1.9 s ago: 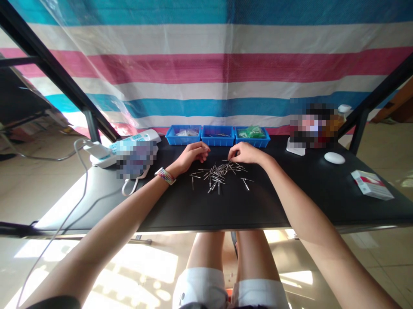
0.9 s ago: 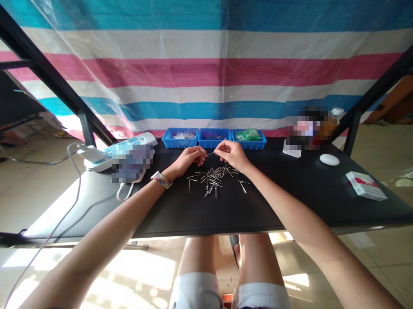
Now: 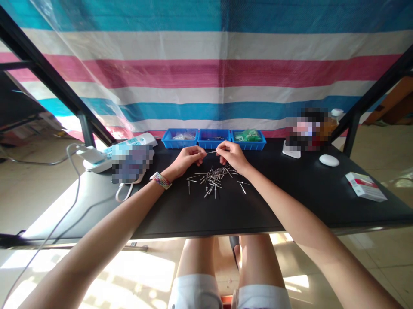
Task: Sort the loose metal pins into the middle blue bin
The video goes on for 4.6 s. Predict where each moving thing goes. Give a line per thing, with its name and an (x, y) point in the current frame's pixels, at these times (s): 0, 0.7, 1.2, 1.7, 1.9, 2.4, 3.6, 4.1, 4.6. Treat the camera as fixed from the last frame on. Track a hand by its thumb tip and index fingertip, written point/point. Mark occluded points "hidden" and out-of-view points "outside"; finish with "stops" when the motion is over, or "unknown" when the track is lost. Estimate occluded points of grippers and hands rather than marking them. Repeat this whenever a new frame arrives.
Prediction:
thin metal pin: (211, 153) (210, 153) (210, 152) (212, 153) (212, 153) (217, 138) hidden hidden hidden
thin metal pin: hidden hidden hidden hidden hidden hidden (209, 173) (211, 161) (210, 153)
right hand: (215, 150)/(218, 151) (213, 151)/(216, 152) (213, 152)/(217, 152) (214, 152)/(217, 152) (213, 154)/(218, 153) (223, 140)/(221, 139) (214, 171)/(212, 174) (214, 164)/(212, 164) (212, 151)/(215, 152)

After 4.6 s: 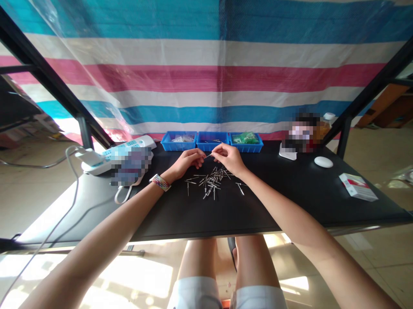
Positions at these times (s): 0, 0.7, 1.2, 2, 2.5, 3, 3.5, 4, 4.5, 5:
thin metal pin: (208, 155) (209, 154) (208, 154) (218, 144) hidden hidden hidden hidden hidden hidden
thin metal pin: hidden hidden hidden hidden hidden (213, 170) (210, 170) (209, 158) (206, 154) (208, 153)
right hand: (211, 154)/(213, 154) (212, 153)/(215, 156) (212, 154)/(214, 154) (219, 147)/(223, 148) (217, 154)/(216, 155) (217, 168)/(214, 170) (217, 168)/(215, 168) (212, 158)/(212, 158) (209, 154)/(212, 154) (212, 154)/(215, 153)

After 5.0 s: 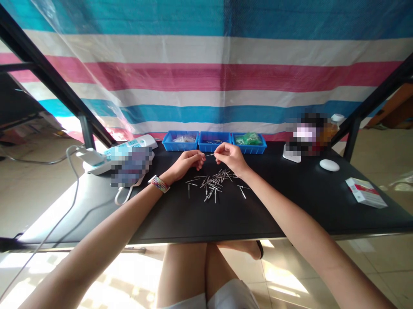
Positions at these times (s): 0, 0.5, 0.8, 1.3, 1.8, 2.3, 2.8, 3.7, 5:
thin metal pin: hidden hidden hidden hidden hidden (199, 177) (194, 178) (197, 178) (210, 156)
right hand: (213, 155)/(217, 154) (213, 154)/(216, 156) (212, 155)/(216, 159) (212, 154)/(215, 154) (213, 155)/(217, 155) (215, 142)/(215, 146) (201, 177)/(197, 179) (204, 176)/(203, 179) (214, 156)/(217, 156)

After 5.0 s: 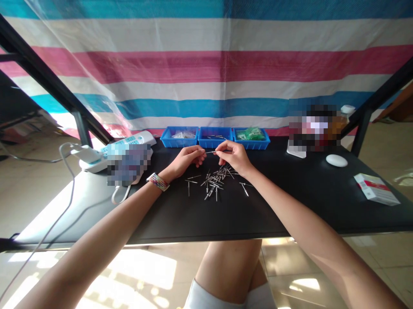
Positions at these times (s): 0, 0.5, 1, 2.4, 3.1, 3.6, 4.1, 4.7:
thin metal pin: (210, 152) (212, 152) (210, 153) (219, 129) hidden hidden hidden hidden
thin metal pin: (190, 178) (190, 178) (190, 178) (190, 178) (189, 178) (199, 163) (209, 149) (210, 150)
left hand: (206, 151)/(205, 157) (208, 155)/(204, 157) (207, 153)/(204, 154) (206, 149)/(200, 158) (201, 149)/(201, 148) (201, 149)/(202, 148) (205, 149)/(207, 152) (209, 154)/(205, 155)
right hand: (215, 152)/(218, 152) (214, 151)/(218, 152) (212, 153)/(217, 153) (226, 132)/(225, 135) (195, 176)/(189, 179) (208, 160)/(198, 165) (216, 155)/(203, 145) (214, 150)/(213, 150)

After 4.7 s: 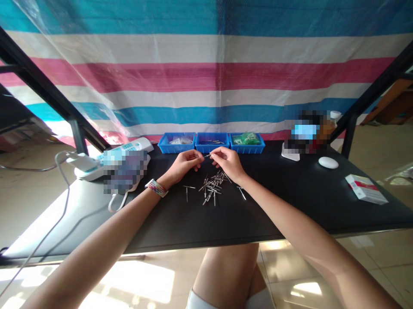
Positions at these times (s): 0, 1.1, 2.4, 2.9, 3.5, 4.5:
thin metal pin: (207, 155) (206, 157) (209, 156) (214, 136) hidden hidden
thin metal pin: (190, 187) (190, 187) (190, 187) (190, 187) (190, 187) (207, 160)
left hand: (207, 159)/(203, 161) (204, 154)/(201, 163) (203, 153)/(198, 156) (197, 147)/(193, 161) (191, 145)/(196, 152) (205, 158)/(202, 166)
right hand: (211, 155)/(210, 156) (208, 156)/(213, 157) (214, 158)/(217, 157) (220, 140)/(220, 140) (197, 177)/(198, 178) (212, 161)/(215, 162)

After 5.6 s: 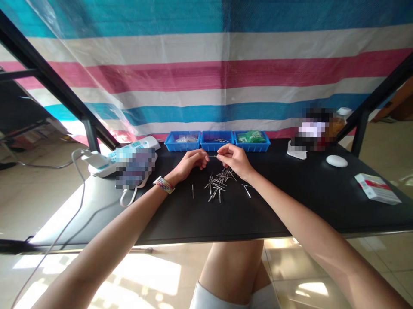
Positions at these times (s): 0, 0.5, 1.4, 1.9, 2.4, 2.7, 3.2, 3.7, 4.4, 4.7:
thin metal pin: (213, 156) (214, 157) (213, 156) (219, 136) hidden hidden hidden hidden hidden hidden
thin metal pin: (193, 191) (193, 191) (193, 191) (193, 191) (193, 191) (190, 191) (211, 156) stops
left hand: (207, 154)/(208, 161) (209, 158)/(207, 160) (209, 157)/(205, 157) (205, 154)/(204, 153) (201, 153)/(201, 150) (202, 153)/(202, 151) (208, 153)/(207, 161) (206, 153)/(204, 159) stops
right hand: (215, 156)/(220, 154) (216, 157)/(220, 155) (218, 158)/(220, 157) (225, 137)/(225, 138) (200, 182)/(191, 184) (198, 185)/(195, 188) (214, 158)/(215, 157) (215, 157)/(215, 157) (215, 151)/(218, 156) (215, 152)/(218, 155)

